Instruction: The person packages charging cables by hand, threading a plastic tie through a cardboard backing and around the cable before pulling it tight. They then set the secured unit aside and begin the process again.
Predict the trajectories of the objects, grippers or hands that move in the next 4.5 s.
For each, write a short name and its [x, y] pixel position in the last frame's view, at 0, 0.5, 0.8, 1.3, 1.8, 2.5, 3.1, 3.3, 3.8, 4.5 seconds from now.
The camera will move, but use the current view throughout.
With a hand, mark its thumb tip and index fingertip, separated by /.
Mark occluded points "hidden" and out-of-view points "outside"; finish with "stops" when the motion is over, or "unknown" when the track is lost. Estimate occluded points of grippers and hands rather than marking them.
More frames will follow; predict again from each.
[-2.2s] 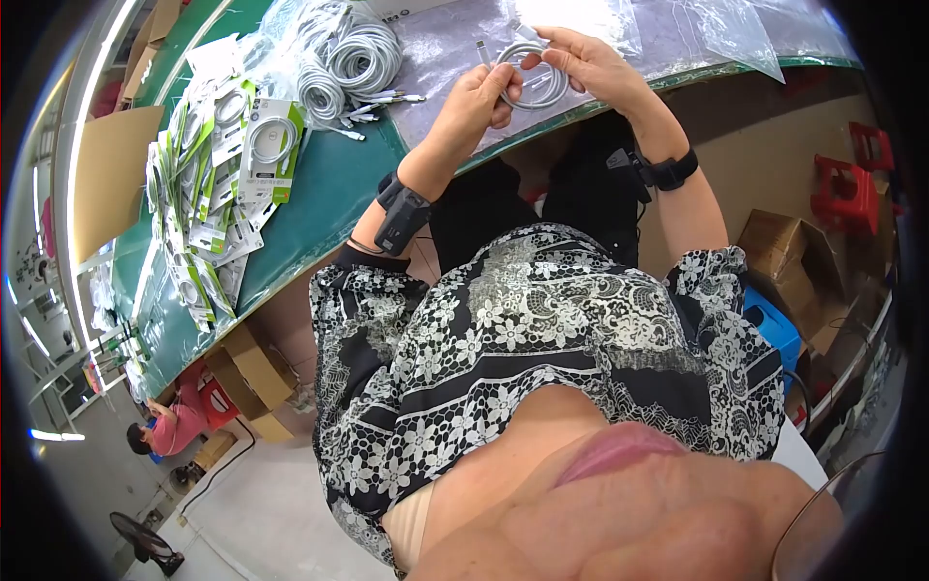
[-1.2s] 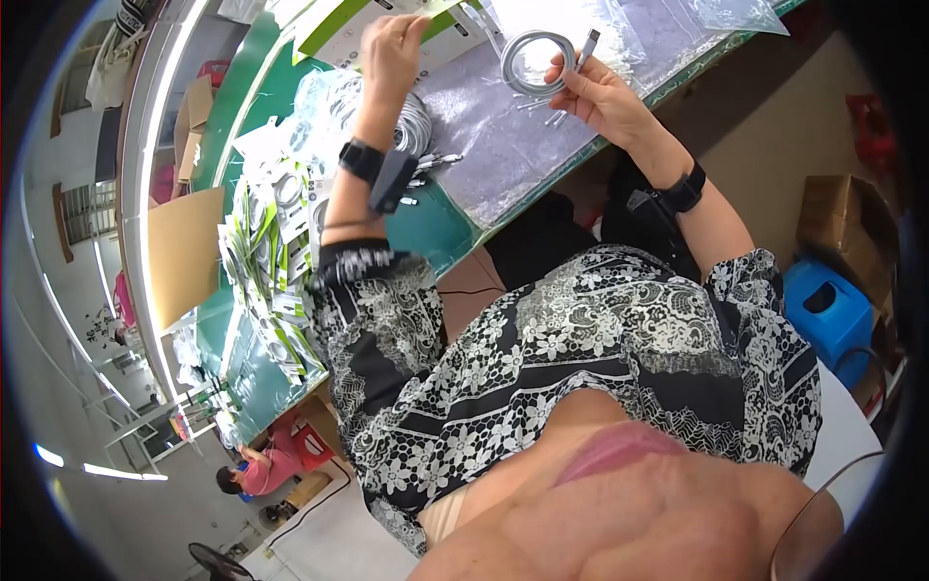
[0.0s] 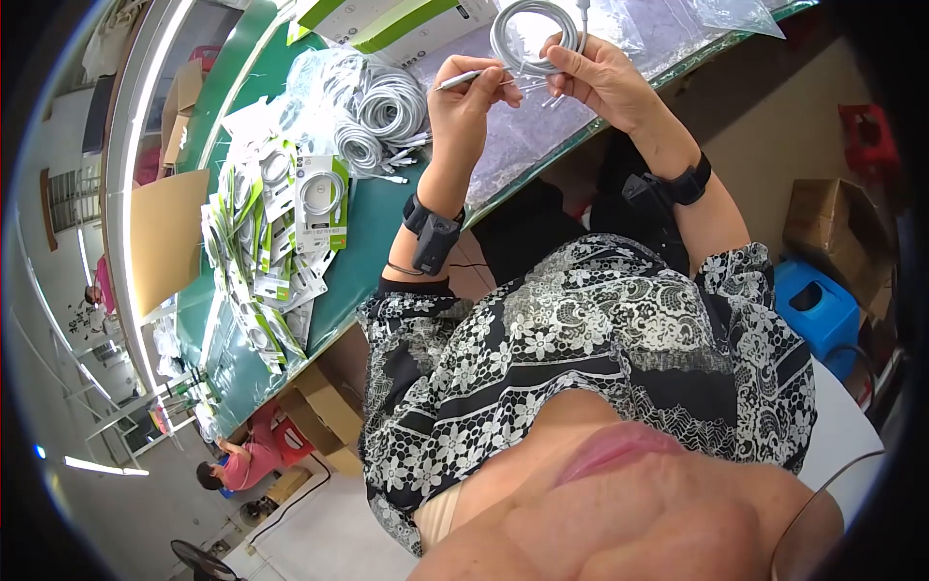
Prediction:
coiled white charging cable: [534, 38] [541, 35] [544, 68] [546, 77] [558, 55] [553, 51] [556, 45] [547, 31] [502, 16] [469, 105]
green and white backing card: [354, 13] [354, 13] [354, 13] [354, 13] [354, 13] [354, 13] outside [425, 6] [473, 18] [492, 110]
left hand: [494, 68]/[493, 65] [510, 66]/[516, 49] [522, 75]/[539, 69] [535, 78]/[546, 96] [496, 55]/[516, 49] [448, 9]/[441, 6] [408, 2]/outside [410, 4]/[409, 5] [487, 83]/[470, 42] [452, 126]/[459, 111]
right hand: [559, 50]/[542, 51] [553, 54]/[539, 49] [555, 70]/[542, 72] [560, 64]/[549, 72] [576, 42]/[560, 54] [570, 41]/[554, 51] [574, 51]/[548, 49] [564, 41]/[541, 37] [530, 28]/[513, 29] [591, 117]/[615, 75]

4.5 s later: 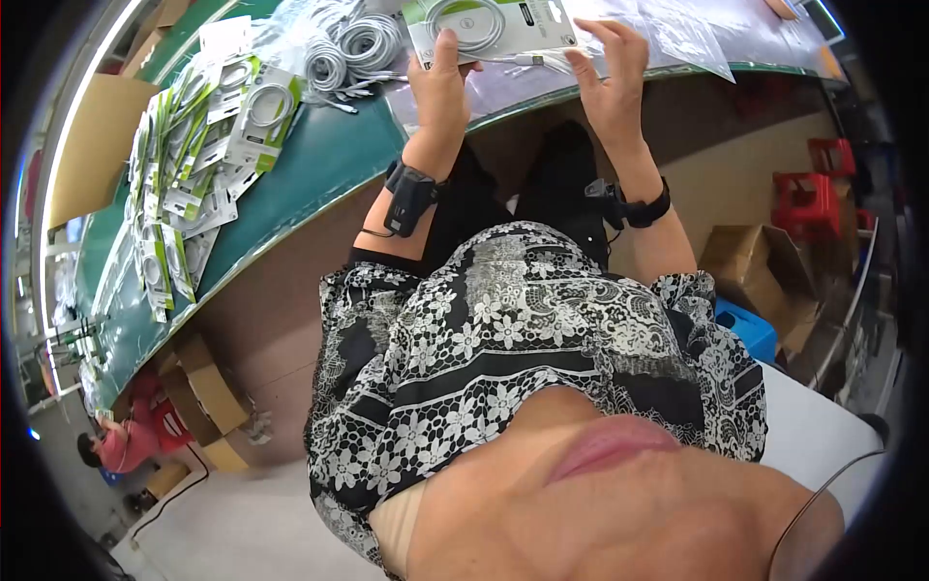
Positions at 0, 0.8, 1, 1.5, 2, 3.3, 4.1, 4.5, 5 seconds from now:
coiled white charging cable: [466, 22] [467, 39] [474, 33] [464, 50] [447, 81] [447, 33] outside outside outside
green and white backing card: [489, 23] [475, 41] [479, 38] [474, 52] [463, 88] [474, 41] outside outside outside
white plastic zip tie: hidden hidden hidden hidden [518, 66] [551, 19] [545, 12] [537, 12] [529, 17]
left hand: [446, 31]/[453, 28] [464, 56]/[484, 48] [470, 53]/[495, 48] [464, 60]/[479, 54] [445, 89]/[443, 77] [447, 40]/[447, 27] outside outside outside
right hand: [571, 45]/[601, 13] [495, 66]/[488, 55] [499, 55]/[493, 42] [493, 75]/[487, 63] [520, 71]/[526, 63] [565, 20]/[552, 17] [561, 21]/[560, 16] [553, 20]/[553, 14] [543, 17]/[543, 10]

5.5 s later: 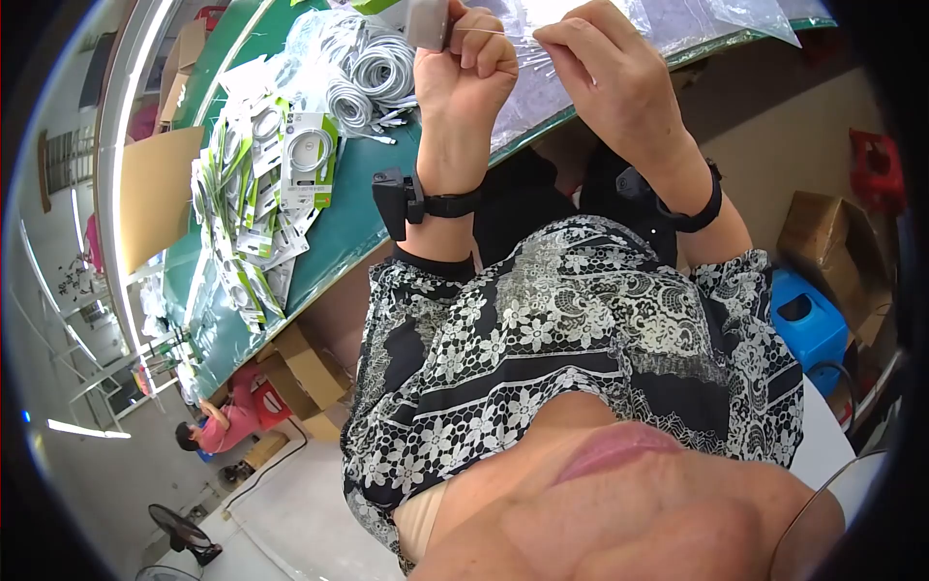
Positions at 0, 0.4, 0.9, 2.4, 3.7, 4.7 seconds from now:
coiled white charging cable: hidden hidden hidden [497, 5] [538, 25] hidden
green and white backing card: [427, 20] [424, 22] [420, 21] [553, 11] [556, 31] [618, 64]
white plastic zip tie: [496, 32] [485, 36] [480, 41] hidden [560, 85] hidden
left hand: [448, 5]/[449, 11] [442, 6]/[445, 10] [438, 7]/[440, 10] [497, 21]/[538, 26] [538, 54]/[550, 52] [575, 83]/[575, 58]
right hand: [559, 42]/[562, 31] [546, 35]/[560, 32] [534, 41]/[548, 43] [570, 46]/[569, 25] [576, 76]/[571, 60] [585, 78]/[582, 66]

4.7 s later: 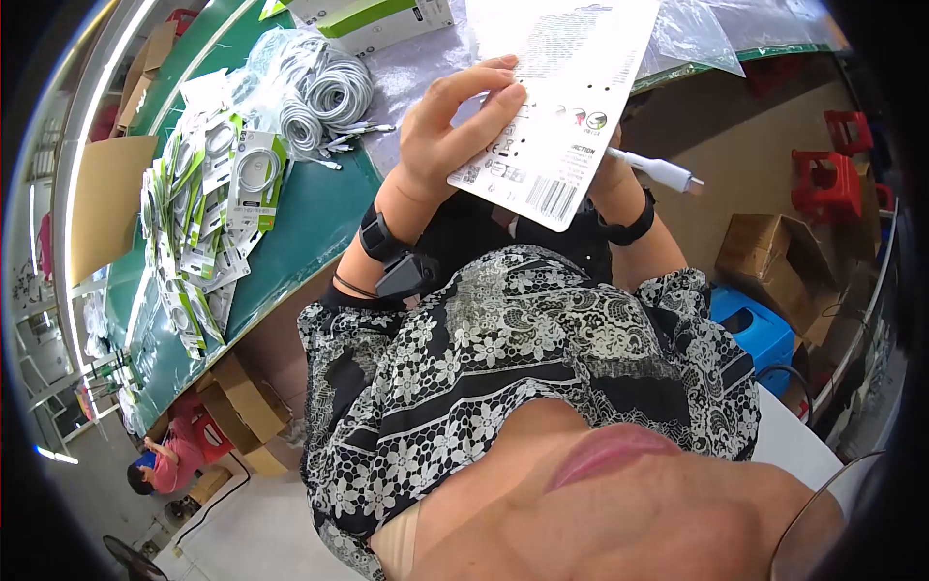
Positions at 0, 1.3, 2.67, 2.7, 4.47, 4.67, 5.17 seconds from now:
coiled white charging cable: hidden hidden [477, 62] [476, 61] [449, 78] [451, 88] [461, 87]
green and white backing card: [559, 94] [532, 124] [468, 63] [466, 63] [430, 82] [439, 92] [434, 104]
white plastic zip tie: hidden hidden [485, 83] [483, 84] [453, 91] [438, 96] [408, 107]
left hand: [518, 112]/[520, 88] [489, 124]/[490, 110] [467, 85]/[462, 69] [465, 86]/[461, 69] [443, 104]/[427, 86] [444, 112]/[430, 96] [425, 124]/[407, 109]
right hand: [527, 109]/[526, 97] [517, 99]/[472, 88] [498, 93]/[510, 88] [498, 91]/[510, 88] [475, 102]/[468, 91] [472, 106]/[468, 93] [442, 108]/[440, 102]

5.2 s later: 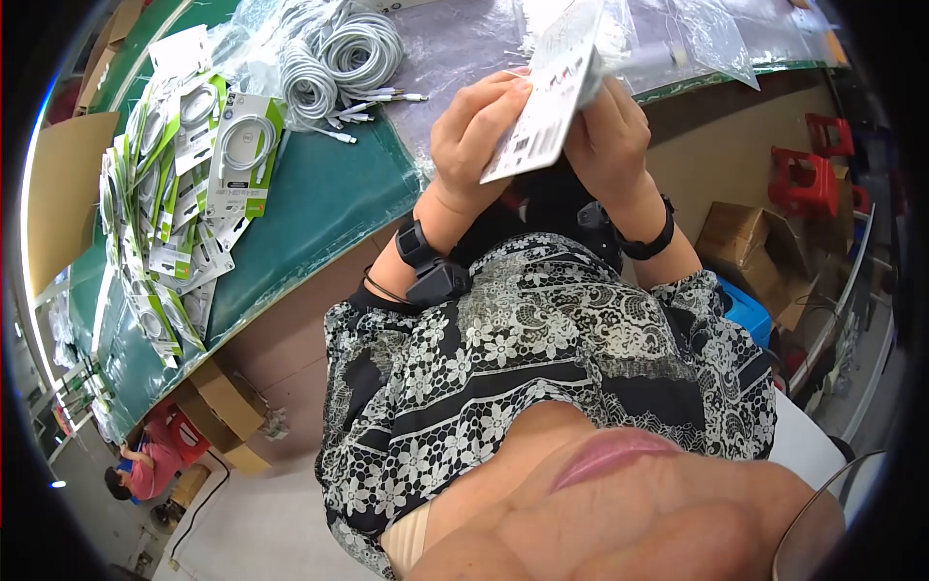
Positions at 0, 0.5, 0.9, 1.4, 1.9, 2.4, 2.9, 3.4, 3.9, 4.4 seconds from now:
coiled white charging cable: [591, 77] [398, 46] [396, 55] [421, 61] [514, 67] [538, 82] [481, 69] [448, 78] [467, 78] [504, 105]
green and white backing card: [552, 87] [414, 52] [409, 61] [429, 72] [518, 74] [543, 83] [497, 75] [467, 83] [470, 79] [507, 108]
white plastic zip tie: [485, 78] [440, 84] [432, 94] [449, 106] [505, 102] [522, 107] [504, 108] [475, 111] [488, 116] [502, 127]
left hand: [530, 107]/[522, 86] [401, 80]/[398, 64] [390, 83]/[386, 68] [410, 92]/[409, 70] [499, 107]/[507, 82] [505, 124]/[525, 93] [465, 114]/[473, 84] [459, 123]/[451, 98] [466, 124]/[468, 100] [502, 138]/[507, 115]
right hand: [555, 93]/[563, 87] [506, 42]/[492, 20] [431, 83]/[424, 57] [458, 109]/[446, 89] [524, 102]/[525, 78] [539, 100]/[541, 81] [536, 110]/[512, 108] [506, 120]/[487, 110] [600, 104]/[599, 93] [568, 152]/[568, 143]

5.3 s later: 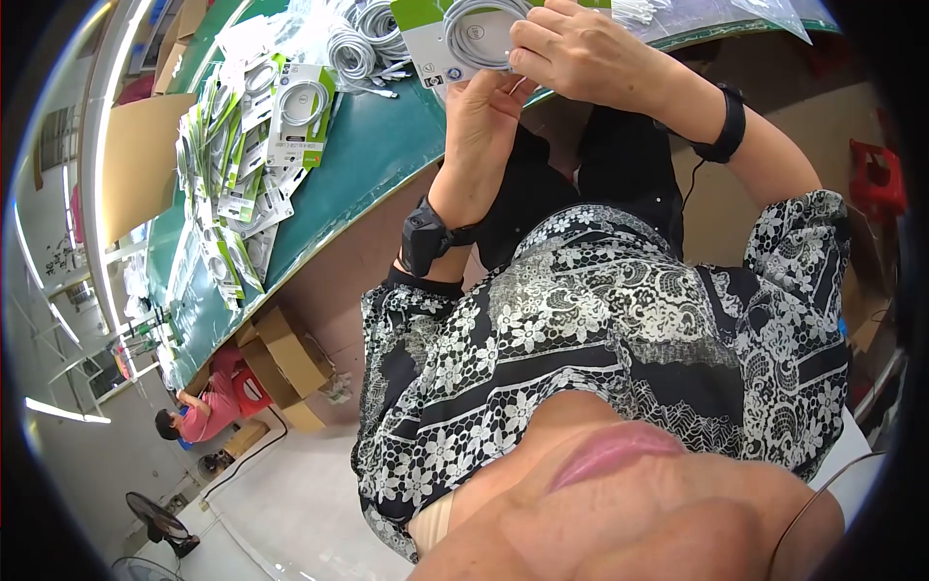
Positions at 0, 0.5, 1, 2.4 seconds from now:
coiled white charging cable: [488, 29] [488, 28] [495, 43] [502, 44]
green and white backing card: [498, 32] [498, 32] [507, 42] [497, 51]
white plastic zip tie: [511, 60] [507, 62] [515, 77] [521, 79]
right hand: [542, 64]/[550, 54] [541, 64]/[550, 55] [545, 82]/[553, 76] [534, 77]/[544, 69]

